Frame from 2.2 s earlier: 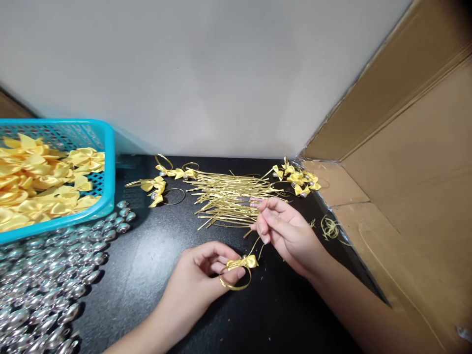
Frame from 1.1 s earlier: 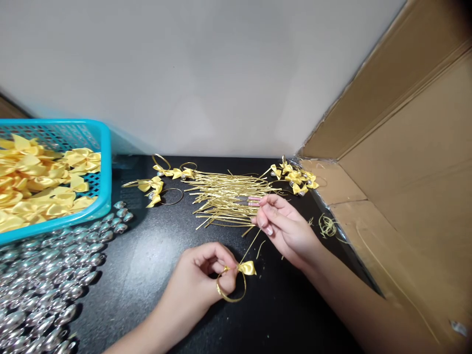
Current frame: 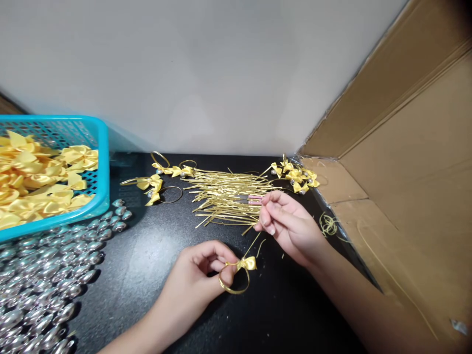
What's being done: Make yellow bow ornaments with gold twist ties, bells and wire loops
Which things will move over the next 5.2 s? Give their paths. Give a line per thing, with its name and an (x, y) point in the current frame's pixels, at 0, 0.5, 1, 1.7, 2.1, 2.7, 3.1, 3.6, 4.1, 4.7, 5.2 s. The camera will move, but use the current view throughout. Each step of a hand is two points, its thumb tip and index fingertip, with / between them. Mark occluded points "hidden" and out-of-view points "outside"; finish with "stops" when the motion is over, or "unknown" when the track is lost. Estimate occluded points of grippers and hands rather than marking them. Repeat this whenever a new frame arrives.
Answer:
yellow bow ornament with gold loop and bell: (241, 265) (240, 265) (237, 263) (227, 258) (225, 258) (229, 261) (230, 262) (229, 261) (222, 266) (218, 267) (225, 261)
needle with gold thread: (254, 241) (253, 241) (252, 249) hidden hidden hidden hidden hidden (241, 259) (236, 261) (243, 260)
left hand: (243, 268)/(235, 272) (244, 266)/(236, 268) (241, 262)/(232, 266) (238, 259)/(235, 257) (232, 254)/(231, 256) (234, 261)/(227, 258) (229, 255)/(233, 253) (232, 257)/(231, 260) (234, 255)/(227, 263) (234, 256)/(226, 259) (230, 252)/(231, 256)
right hand: (265, 203)/(264, 205) (264, 203)/(264, 205) (245, 257)/(247, 266) (234, 258)/(244, 269) (242, 245)/(246, 256) (238, 260)/(228, 256) (245, 256)/(245, 267) (244, 255)/(242, 264) (241, 262)/(245, 272) (243, 262)/(248, 273) (237, 264)/(234, 272)

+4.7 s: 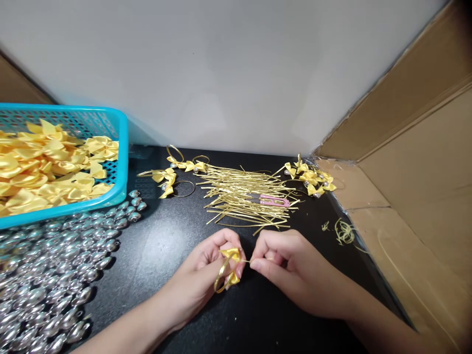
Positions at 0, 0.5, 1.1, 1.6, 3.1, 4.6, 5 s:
yellow bow ornament with gold loop and bell: (230, 266) (237, 260) (235, 270) (239, 268) (233, 284) (244, 266) (234, 253)
needle with gold thread: (248, 262) (255, 261) (258, 264) (252, 264) (247, 283) (265, 248) hidden
left hand: (247, 256)/(238, 258) (244, 252)/(243, 256) (247, 259)/(239, 266) (252, 262)/(241, 262) (249, 288)/(236, 281) (244, 259)/(243, 264) (240, 252)/(238, 239)
right hand: (256, 263)/(260, 275) (249, 265)/(246, 272) (247, 268)/(241, 278) (261, 262)/(275, 281) (259, 281)/(299, 305) (275, 229)/(296, 246) (237, 262)/(241, 258)

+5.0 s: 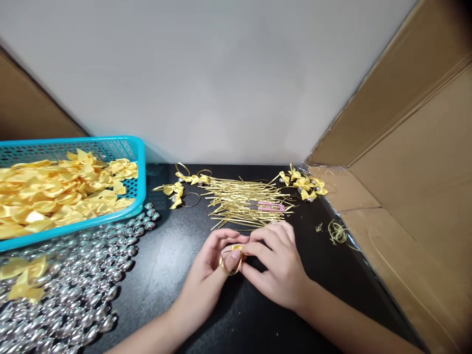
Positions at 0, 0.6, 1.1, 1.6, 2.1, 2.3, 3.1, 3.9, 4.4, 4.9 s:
yellow bow ornament with gold loop and bell: (235, 253) (236, 248) (238, 242) (244, 243) (248, 242) (247, 245) (249, 242) (247, 247) (246, 252) (245, 246)
left hand: (240, 251)/(238, 240) (233, 245)/(238, 238) (229, 244)/(234, 237) (235, 250)/(240, 236) (244, 252)/(247, 248) (244, 251)/(248, 250) (244, 252)/(247, 254) (240, 252)/(242, 255) (237, 253)/(241, 255) (241, 246)/(236, 254)
right hand: (239, 260)/(242, 257) (248, 245)/(246, 250) (246, 243)/(245, 246) (246, 242)/(249, 246) (252, 243)/(255, 250) (252, 244)/(256, 252) (254, 240)/(257, 248) (253, 248)/(258, 253) (253, 249)/(251, 253) (252, 251)/(250, 237)

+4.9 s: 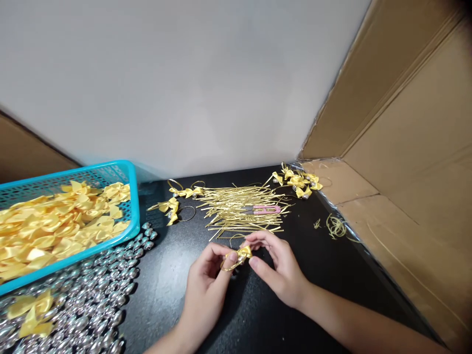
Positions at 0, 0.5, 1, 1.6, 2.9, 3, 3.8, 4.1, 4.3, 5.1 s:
needle with gold thread: hidden hidden hidden (247, 241) (271, 248) (271, 244) (254, 319) (247, 308) (235, 294) (236, 272)
left hand: (237, 254)/(235, 263) (237, 253)/(237, 260) (237, 255)/(235, 257) (242, 262)/(241, 262) (232, 250)/(231, 261) (232, 250)/(231, 259) (236, 251)/(237, 253) (237, 252)/(238, 246) (236, 249)/(237, 241) (239, 255)/(241, 255)
right hand: (249, 258)/(246, 244) (243, 251)/(245, 260) (246, 273)/(236, 271) (248, 251)/(245, 256) (292, 248)/(298, 258) (291, 240)/(296, 250) (270, 350)/outside outside (246, 350)/outside (233, 268)/(253, 260)

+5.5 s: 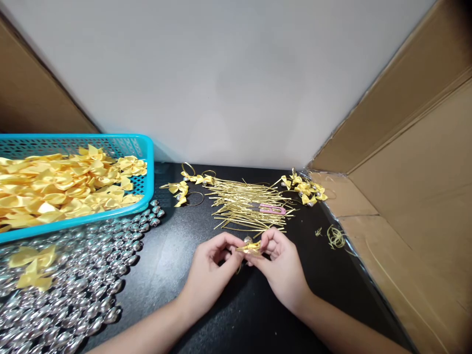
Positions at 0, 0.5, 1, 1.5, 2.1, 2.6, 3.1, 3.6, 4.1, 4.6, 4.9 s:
yellow bow ornament with gold loop and bell: (249, 249) (251, 250) (250, 252) (248, 249) (247, 245) (245, 243) (246, 243) (246, 242) (245, 240) stops
left hand: (247, 251)/(247, 253) (251, 251)/(250, 253) (251, 248)/(248, 256) (248, 244)/(244, 253) (245, 245)/(242, 252) (244, 242)/(240, 248) (245, 244)/(243, 250) (246, 243)/(244, 249) stops
right hand: (240, 254)/(263, 251) (241, 257)/(264, 252) (245, 260)/(253, 248) (253, 254)/(254, 271) (245, 257)/(243, 270) (253, 253)/(253, 259) (246, 248)/(247, 262) (249, 249)/(249, 263) (244, 249)/(245, 262) (249, 244)/(247, 260) (249, 243)/(246, 258)

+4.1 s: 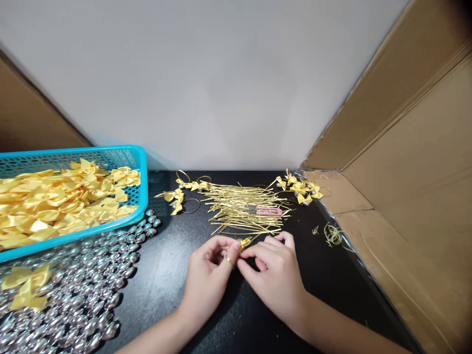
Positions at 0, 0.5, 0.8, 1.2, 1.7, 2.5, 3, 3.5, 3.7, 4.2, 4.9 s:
left hand: (241, 246)/(239, 251) (241, 247)/(240, 251) (241, 245)/(240, 250) (241, 246)/(240, 252) (239, 247)/(240, 253) (240, 245)/(239, 252) (241, 246)/(239, 251) (235, 238)/(233, 247) stops
right hand: (242, 253)/(243, 266) (246, 248)/(246, 264) (247, 247)/(244, 262) (244, 256)/(245, 266) (249, 253)/(250, 259) (258, 285)/(263, 283) (253, 270)/(245, 266) (247, 255)/(247, 263) (256, 257)/(256, 267) (255, 261)/(248, 251) (249, 252)/(255, 259)

